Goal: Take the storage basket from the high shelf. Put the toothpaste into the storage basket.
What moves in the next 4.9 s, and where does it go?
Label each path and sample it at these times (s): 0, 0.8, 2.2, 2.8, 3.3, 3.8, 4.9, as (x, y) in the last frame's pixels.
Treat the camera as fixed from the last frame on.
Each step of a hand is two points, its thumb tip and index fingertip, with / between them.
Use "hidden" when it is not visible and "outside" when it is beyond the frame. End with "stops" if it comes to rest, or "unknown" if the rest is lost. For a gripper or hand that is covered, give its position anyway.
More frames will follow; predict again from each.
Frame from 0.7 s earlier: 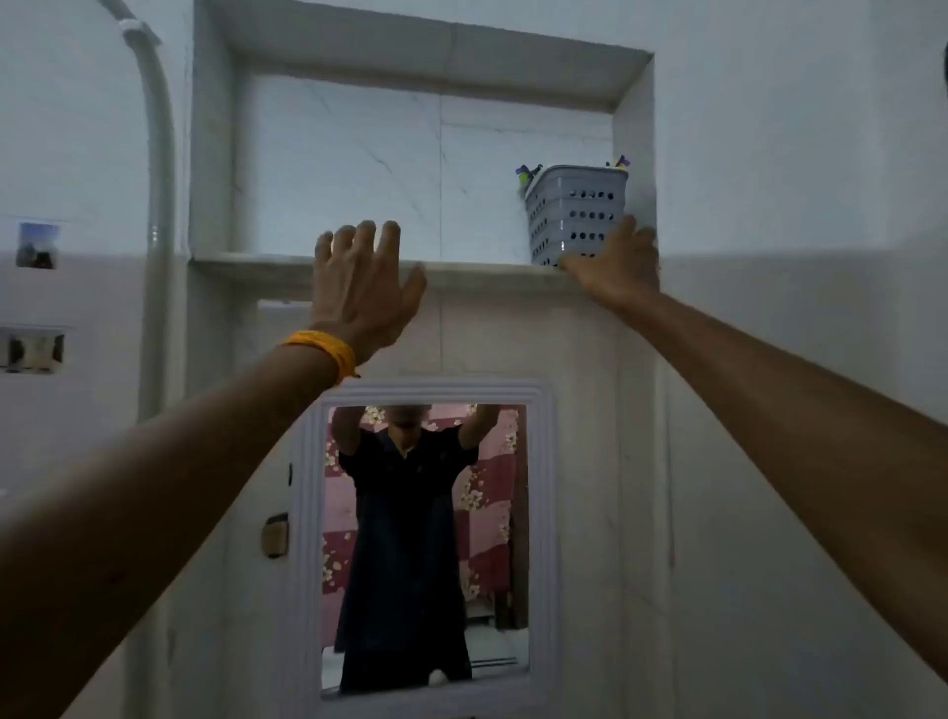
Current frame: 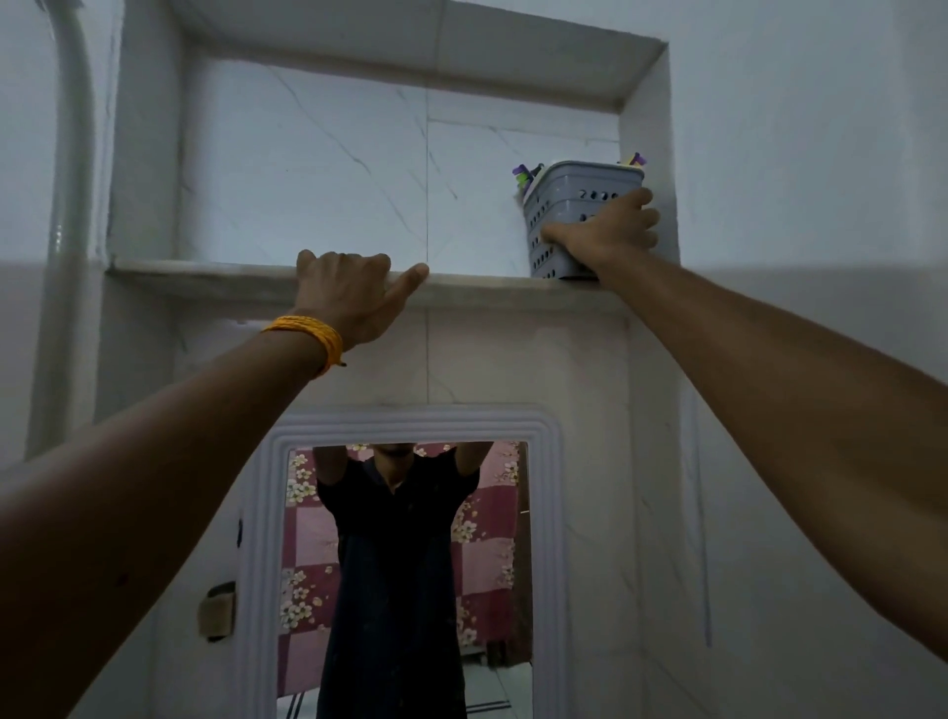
gray perforated storage basket: (581, 219) (609, 320) outside outside outside outside outside
left hand: (420, 269)/(370, 292) (440, 382)/(404, 344) outside outside outside outside outside
right hand: (539, 232)/(640, 201) (553, 339)/(674, 273) outside outside outside outside outside

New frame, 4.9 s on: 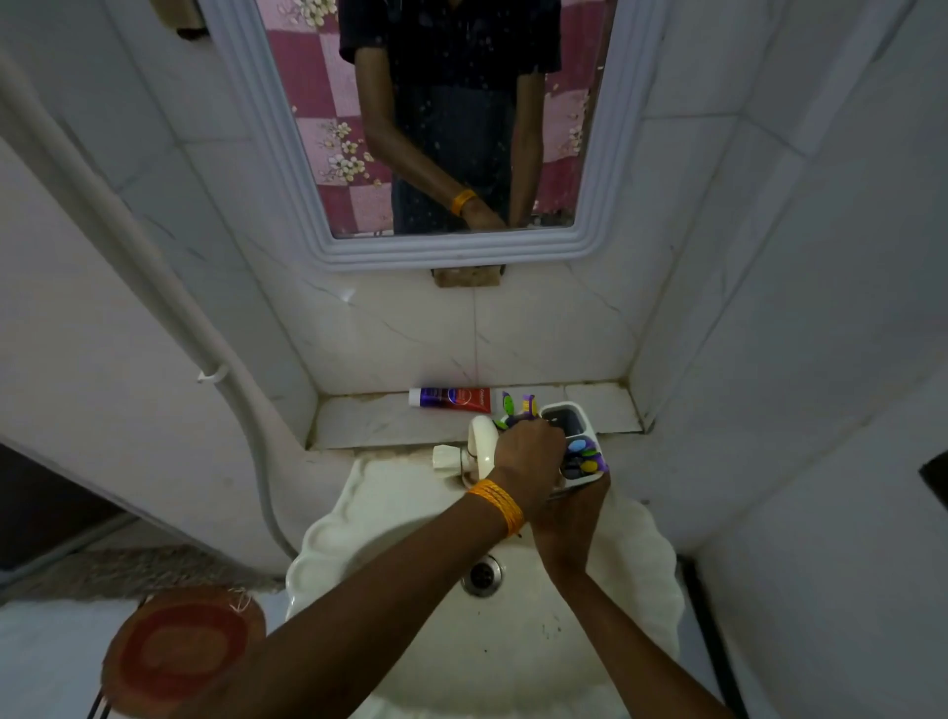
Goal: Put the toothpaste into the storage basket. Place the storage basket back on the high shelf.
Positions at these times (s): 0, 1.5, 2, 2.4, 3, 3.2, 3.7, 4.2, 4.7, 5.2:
gray perforated storage basket: (567, 449) (555, 453) (554, 454) (553, 454) (557, 456) (555, 447) (612, 320) outside hidden hidden
red toothpaste tube with red cap: hidden (540, 472) (540, 470) (539, 469) (539, 470) (541, 461) (616, 304) outside hidden hidden
purple and red toothpaste tube with white cap: (450, 397) (449, 361) (553, 390) (562, 409) (559, 427) (555, 417) (630, 252) outside hidden hidden
left hand: (552, 459)/(542, 440) (437, 356)/(436, 336) (540, 368)/(560, 363) (547, 398)/(567, 397) (585, 405)/(577, 392) (551, 366)/(543, 368) (470, 198)/(460, 215) outside unknown
right hand: (534, 478)/(577, 459) (506, 492)/(578, 454) (505, 488)/(581, 451) (502, 491)/(579, 454) (505, 485)/(583, 454) (509, 483)/(580, 447) (567, 340)/(655, 297) outside unknown

